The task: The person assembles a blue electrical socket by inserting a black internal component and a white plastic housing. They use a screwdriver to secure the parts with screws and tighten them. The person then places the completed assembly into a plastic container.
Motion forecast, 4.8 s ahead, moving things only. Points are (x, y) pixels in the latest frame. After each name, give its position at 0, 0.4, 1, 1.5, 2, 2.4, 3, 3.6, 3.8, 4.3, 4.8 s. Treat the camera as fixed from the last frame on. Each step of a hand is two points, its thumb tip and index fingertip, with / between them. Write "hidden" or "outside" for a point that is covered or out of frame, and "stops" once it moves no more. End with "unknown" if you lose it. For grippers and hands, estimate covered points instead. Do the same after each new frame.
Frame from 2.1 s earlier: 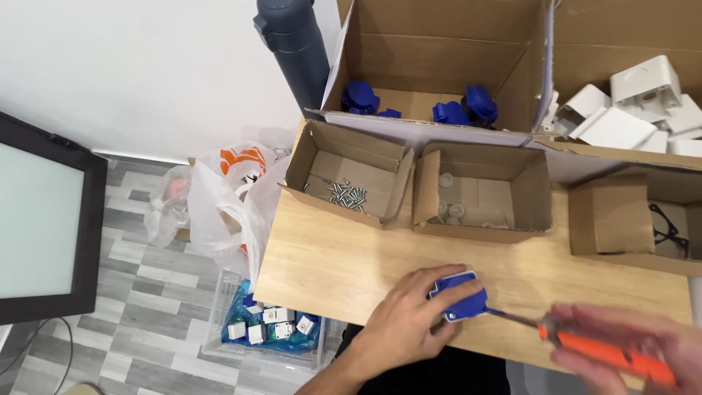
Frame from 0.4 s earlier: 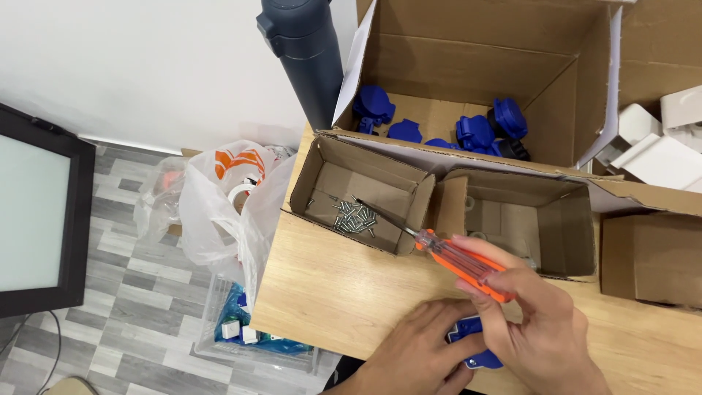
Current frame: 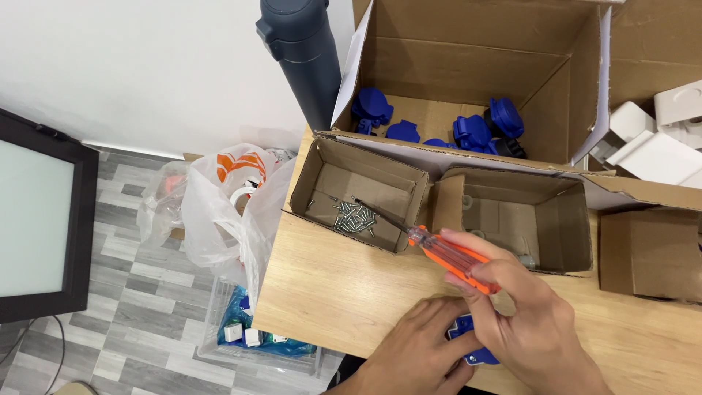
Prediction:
orange-handled screwdriver: (432, 244) (448, 243) (586, 370) outside outside outside outside outside outside outside outside
blue socket with white housing: (472, 340) (477, 337) (483, 346) (483, 346) (483, 346) (483, 346) (483, 346) (483, 346) (483, 346) (486, 349) outside
small metal screw: hidden (352, 199) (409, 284) (412, 373) (412, 375) (411, 362) (412, 363) outside outside outside outside
left hand: (472, 359)/(489, 331) (471, 361)/(499, 329) (398, 348)/(400, 304) (414, 394)/(418, 387) outside/(415, 394) (416, 384)/(417, 370) (417, 380)/(424, 374) outside outside (522, 388)/(503, 322) outside
right hand: (472, 281)/(474, 277) (480, 286)/(498, 292) outside outside outside outside outside outside outside outside outside

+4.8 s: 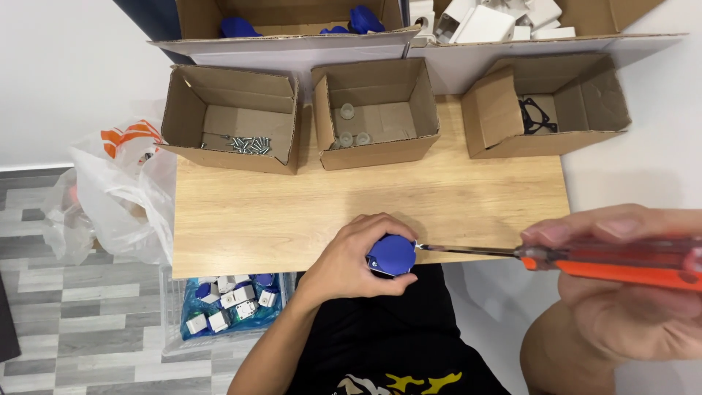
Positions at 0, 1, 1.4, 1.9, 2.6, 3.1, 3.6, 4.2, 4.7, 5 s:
orange-handled screwdriver: (570, 259) (502, 243) (507, 239) (495, 232) (496, 222) (488, 229) (495, 234) (499, 258) (502, 260) (496, 258)
right hand: (688, 290)/(615, 227) (544, 266)/(593, 208) (476, 269)/(558, 215) (459, 259)/(519, 211) (498, 235)/(521, 185) (457, 248)/(496, 201) (445, 252)/(497, 193) (456, 254)/(477, 220) (456, 253)/(485, 223) (495, 262)/(487, 224)

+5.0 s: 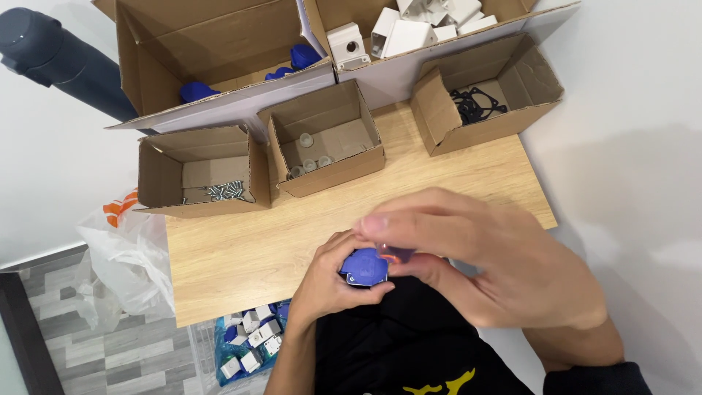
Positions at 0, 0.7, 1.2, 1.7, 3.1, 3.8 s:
right hand: (401, 257)/(370, 226) (370, 265)/(372, 233) (368, 261)/(368, 231) (365, 271)/(367, 223) (401, 254)/(360, 235) (378, 258)/(364, 230)

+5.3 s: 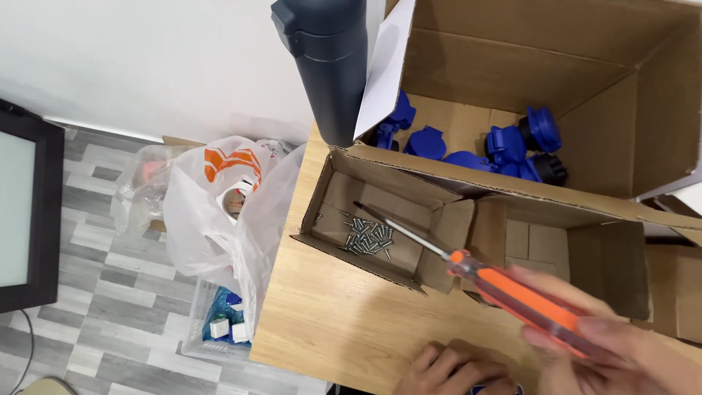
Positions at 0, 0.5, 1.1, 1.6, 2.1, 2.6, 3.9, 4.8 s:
orange-handled screwdriver: (488, 279) (478, 290) outside outside outside outside outside outside
blue socket with white housing: (494, 391) outside outside outside outside outside outside outside
small metal screw: hidden (344, 221) (396, 335) outside outside outside hidden outside
left hand: (487, 372)/(512, 379) (487, 390)/(514, 379) outside/(422, 391) outside outside outside outside outside
right hand: (543, 303)/(519, 253) (524, 339)/(561, 346) outside outside outside outside outside outside/(523, 379)

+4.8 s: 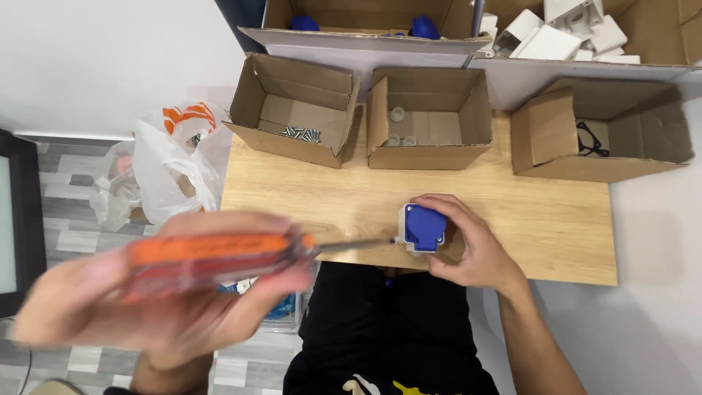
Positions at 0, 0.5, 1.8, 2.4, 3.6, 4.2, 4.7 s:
orange-handled screwdriver: (258, 255) (388, 221) (454, 229) hidden hidden hidden (426, 231)
left hand: (299, 288)/(235, 211) (417, 250)/(391, 202) (418, 239)/(446, 212) (476, 207)/(425, 177) (484, 218)/(446, 170) (444, 229)/(472, 204) (476, 181)/(408, 163)
right hand: (427, 258)/(417, 202) (427, 256)/(419, 201) (428, 261)/(420, 211) (425, 259)/(421, 212) (429, 263)/(430, 227) (425, 258)/(432, 236) (420, 261)/(419, 204)

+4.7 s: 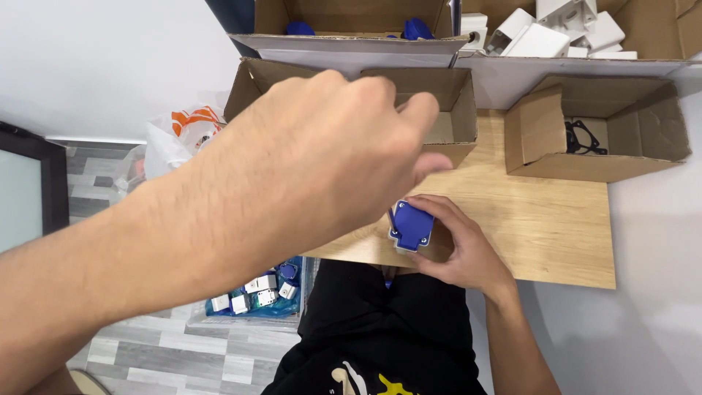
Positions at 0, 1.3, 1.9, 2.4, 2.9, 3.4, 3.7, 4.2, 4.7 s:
orange-handled screwdriver: (392, 219) hidden hidden hidden hidden hidden hidden (411, 154) (465, 160)
blue socket with white housing: (411, 226) (418, 219) (418, 233) (418, 244) (413, 238) (413, 234) (417, 229) (423, 220) (418, 220)
left hand: (442, 170)/(372, 152) (420, 216)/(421, 179) (394, 249)/(438, 227) (370, 206)/(394, 242) (404, 203)/(416, 191) (418, 195)/(375, 177) (387, 215)/(398, 231) (428, 170)/(445, 109) (588, 175)/(468, 187)
right hand: (409, 256)/(408, 200) (412, 255)/(414, 205) (411, 255)/(415, 204) (408, 250)/(417, 213) (410, 253)/(419, 219) (411, 250)/(412, 224) (408, 253)/(419, 229) (401, 249)/(418, 195) (408, 246)/(429, 205)

